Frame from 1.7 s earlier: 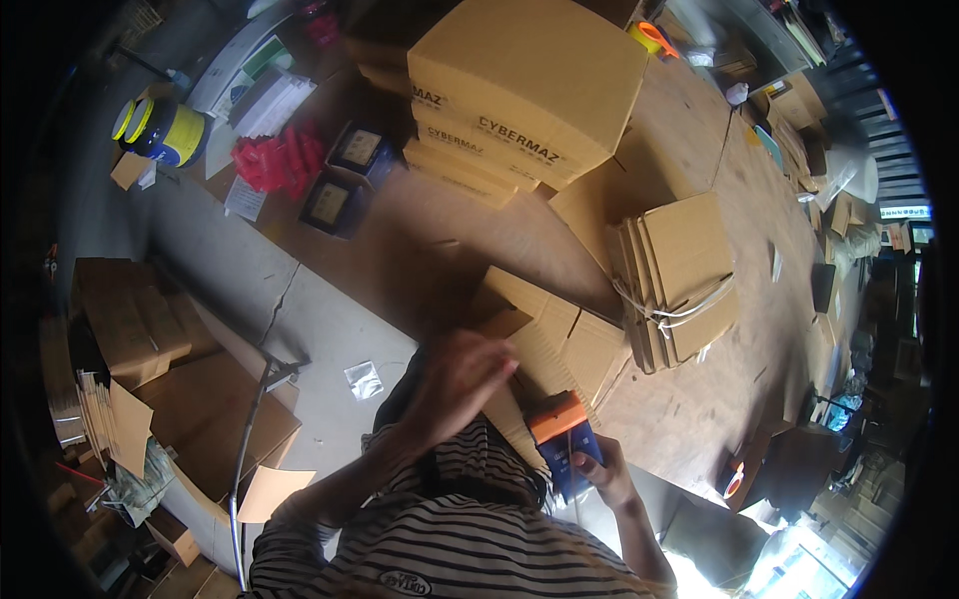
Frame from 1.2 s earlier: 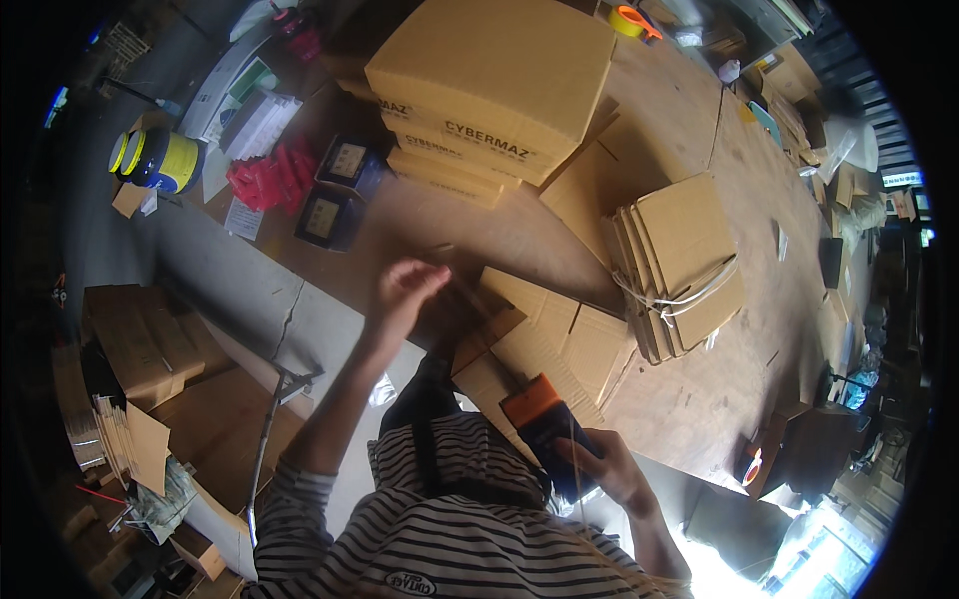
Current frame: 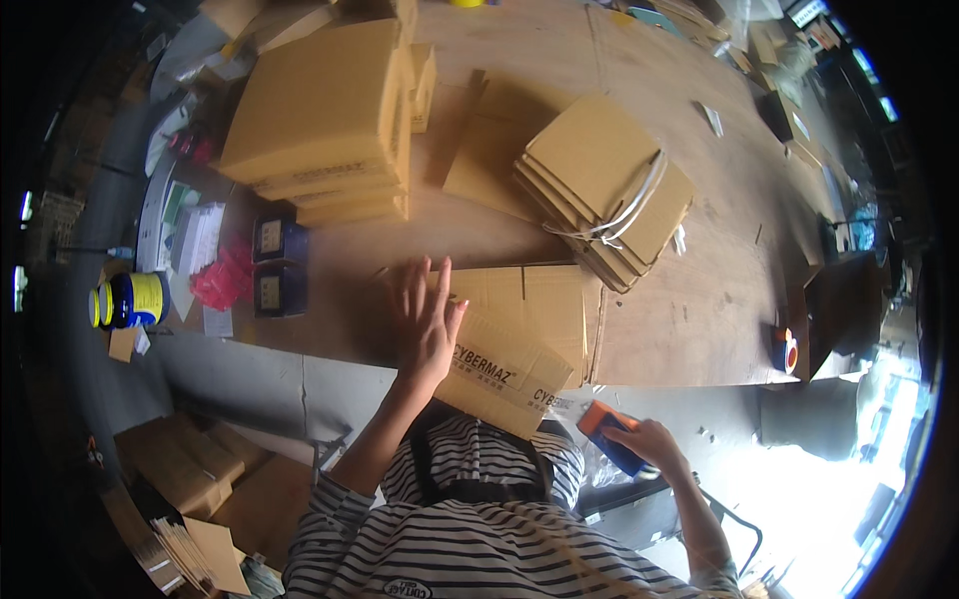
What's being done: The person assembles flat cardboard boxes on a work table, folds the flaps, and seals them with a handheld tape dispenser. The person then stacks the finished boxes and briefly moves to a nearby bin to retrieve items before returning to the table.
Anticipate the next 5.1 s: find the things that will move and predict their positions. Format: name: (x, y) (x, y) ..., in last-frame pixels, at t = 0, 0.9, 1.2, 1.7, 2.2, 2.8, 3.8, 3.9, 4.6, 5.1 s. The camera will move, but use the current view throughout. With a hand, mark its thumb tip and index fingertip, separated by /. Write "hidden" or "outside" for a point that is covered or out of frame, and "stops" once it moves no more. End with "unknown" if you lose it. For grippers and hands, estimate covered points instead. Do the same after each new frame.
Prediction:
blue and orange tape dispenser: (614, 437) (590, 361) (567, 336) (569, 347) (566, 347) (578, 346) (589, 363) (591, 365) (626, 360) (633, 372)
CYBERMAZ cardboard box: (494, 371) (481, 274) (253, 53) (286, 59) stops
CYBERMAZ cardboard box: (539, 307) (539, 307) (539, 307) (539, 307) (539, 307) (539, 307) (503, 330) (504, 331) (539, 362) (551, 368)
left hand: (462, 303)/(444, 261) (423, 405)/(481, 387) (291, 150)/(301, 63) unknown
right hand: (597, 429)/(613, 437) (581, 347)/(595, 363) (568, 327)/(571, 349) (568, 332)/(562, 358) (571, 331)/(562, 357) (587, 328)/(571, 354) (613, 344)/(587, 347) (616, 345)/(591, 346) (589, 344)/(621, 349) (594, 363)/(622, 358)

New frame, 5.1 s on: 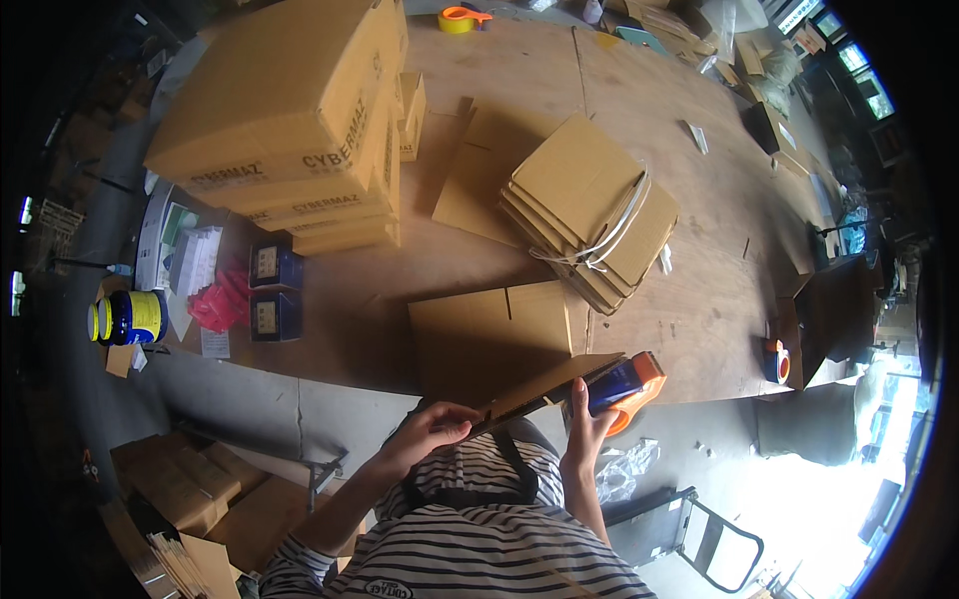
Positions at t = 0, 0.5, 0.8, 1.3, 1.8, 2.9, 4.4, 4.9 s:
blue and orange tape dispenser: (620, 391) (613, 406) (591, 378) (581, 376) (570, 374) (527, 434) (585, 434) (587, 408)
CYBERMAZ cardboard box: (539, 389) (492, 380) (491, 398) (487, 380) (488, 398) (464, 401) (503, 400) (501, 396)
left hand: (466, 425)/(476, 417) (443, 376)/(431, 365) (460, 453)/(429, 371) (488, 406)/(473, 364) (468, 381)/(413, 348) (448, 400)/(452, 391) (455, 349)/(428, 316) (503, 442)/(526, 374)
right hand: (581, 383)/(610, 377) (552, 452)/(600, 401) (540, 399)/(597, 355) (554, 349)/(585, 309) (604, 357)/(573, 328) (535, 447)/(535, 435) (584, 444)/(616, 442) (550, 406)/(574, 410)

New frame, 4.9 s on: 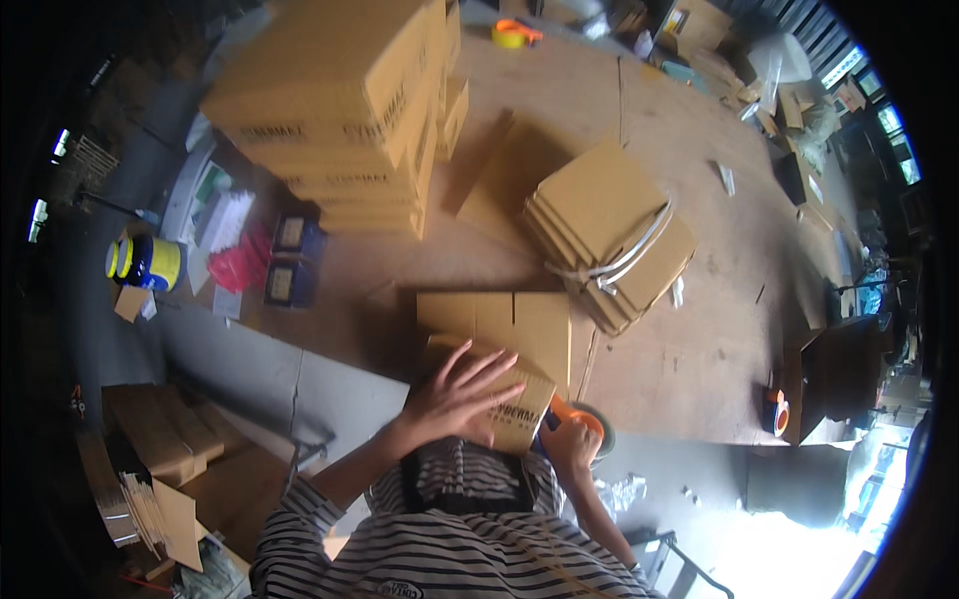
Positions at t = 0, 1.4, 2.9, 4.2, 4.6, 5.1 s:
blue and orange tape dispenser: (575, 427) (566, 408) (612, 398) (587, 404) (577, 410) (667, 366)
CYBERMAZ cardboard box: (491, 397) outside (269, 39) stops
CYBERMAZ cardboard box: (509, 322) (509, 322) (504, 371) (498, 384) (489, 387) (504, 374)
left hand: (485, 443)/(519, 377) (350, 132)/(326, 3) (416, 426)/(428, 395) (472, 356)/(457, 336) (450, 423)/(435, 382) (485, 371)/(445, 305)
right hand: (539, 418)/(562, 427) (568, 400)/(570, 422) (591, 388)/(601, 392) (525, 409)/(582, 407) (513, 408)/(567, 419) (686, 380)/(670, 361)

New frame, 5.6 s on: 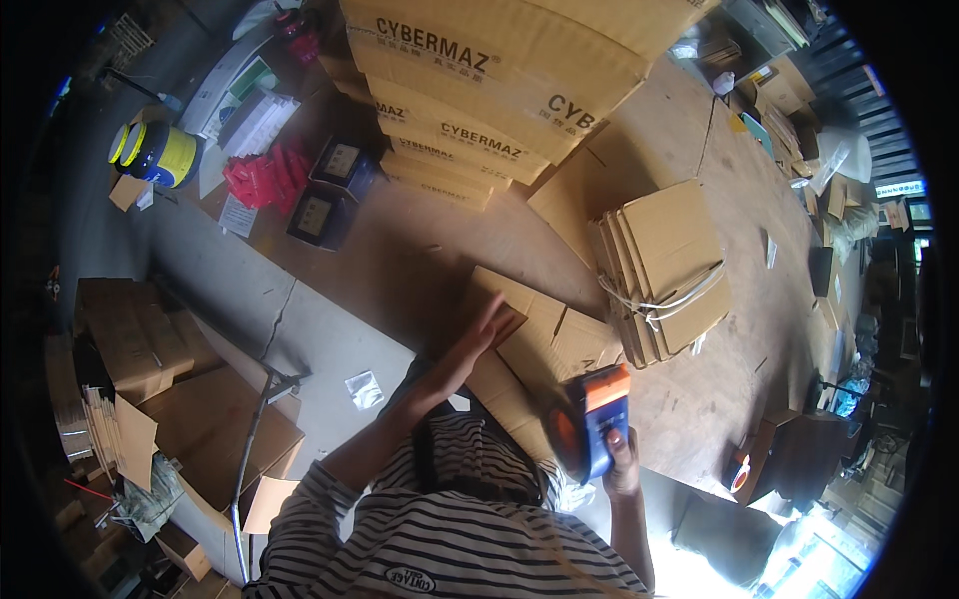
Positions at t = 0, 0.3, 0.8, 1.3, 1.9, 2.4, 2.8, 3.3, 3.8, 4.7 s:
blue and orange tape dispenser: (593, 422) (566, 424) (553, 412) (537, 417) (565, 455) (566, 447) (572, 432) (621, 416) (621, 415) (571, 391)
CYBERMAZ cardboard box: (524, 389) (521, 381) (518, 376) (521, 380) (532, 387) (548, 398) (572, 416) (90, 234) (257, 209) (280, 160)
left hand: (507, 347)/(512, 308) (507, 342)/(505, 311) (508, 337)/(509, 342) (486, 323)/(474, 316) (533, 320)/(531, 277) (525, 390)/(570, 343) (519, 450)/(602, 409) (267, 417)/(61, 417) (316, 257)/(292, 228) (456, 302)/(445, 286)
right hand: (610, 433)/(587, 421) (570, 443)/(561, 434) (560, 425)/(553, 438) (540, 422)/(545, 437) (574, 461)/(577, 478) (539, 424)/(554, 445) (574, 425)/(569, 443) (628, 406)/(620, 429) (615, 400)/(619, 414) (583, 390)/(574, 383)

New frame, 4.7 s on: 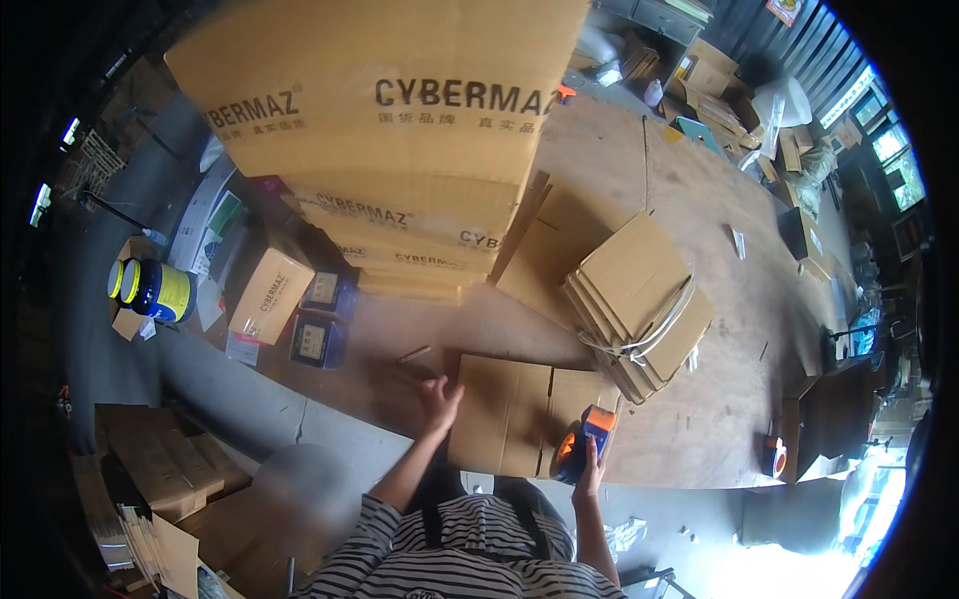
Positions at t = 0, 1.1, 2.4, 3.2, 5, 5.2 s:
blue and orange tape dispenser: (584, 445) (627, 462) (599, 472) (611, 462) (556, 480) (544, 473)
CYBERMAZ cardboard box: (521, 419) (547, 438) (522, 461) (535, 447) (514, 451) (527, 450)
left hand: (462, 390)/(449, 378) (509, 507)/(521, 464) (493, 516)/(493, 462) (532, 445)/(497, 416) (445, 410)/(448, 410) (476, 420)/(475, 422)
right hand: (594, 440)/(586, 437) (606, 453)/(603, 451) (536, 474)/(599, 474) (619, 464)/(617, 452) (559, 484)/(572, 489) (545, 479)/(562, 483)

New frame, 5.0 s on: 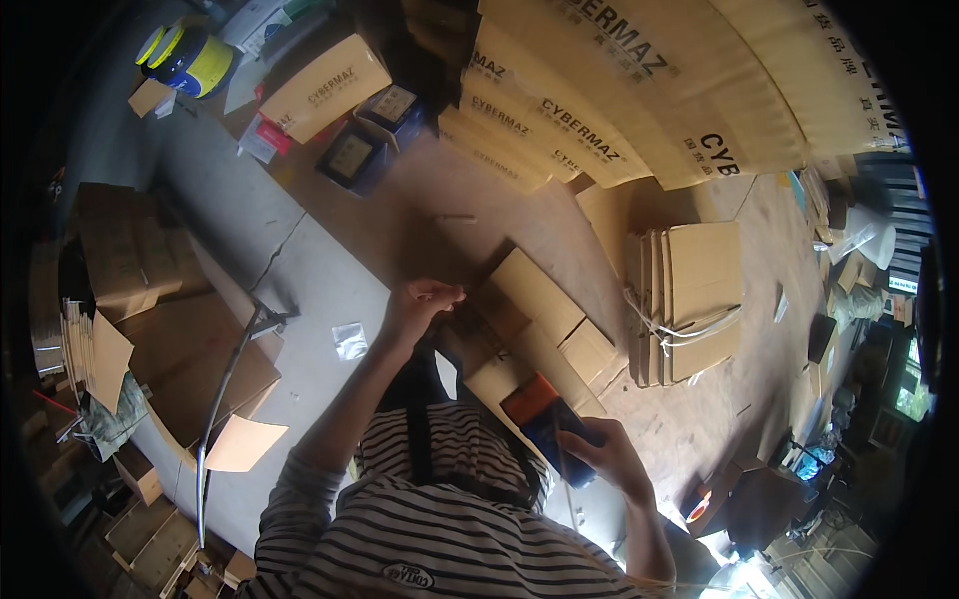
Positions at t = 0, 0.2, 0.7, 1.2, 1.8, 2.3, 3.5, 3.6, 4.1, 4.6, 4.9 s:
blue and orange tape dispenser: (551, 428) (543, 415) (537, 397) (580, 443) (558, 416) (545, 381) (611, 434) (617, 429) (619, 416) (620, 412) (625, 419)
CYBERMAZ cardboard box: (517, 374) (516, 372) (501, 355) (539, 390) (504, 382) outside (345, 6) stops
CYBERMAZ cardboard box: (551, 314) (551, 314) (551, 314) (551, 314) (551, 314) (551, 314) (555, 387) (556, 391) (571, 394) (573, 385) (563, 400)
left hand: (460, 296)/(462, 297) (477, 317)/(474, 318) (533, 324)/(527, 290) (537, 331)/(533, 285) (481, 424)/(554, 393) (286, 49)/outside (439, 387)/(484, 374) (442, 390)/(489, 376) (488, 417)/(506, 384) (471, 383)/(485, 355) (479, 422)/(503, 368)
right hand: (557, 436)/(560, 443) (545, 425)/(552, 433) (544, 407)/(548, 423) (575, 435)/(586, 449) (551, 399)/(565, 413) (547, 372)/(539, 392) (601, 409)/(594, 409) (605, 405)/(598, 405) (603, 399)/(599, 390) (600, 397)/(602, 389) (601, 406)/(607, 399)

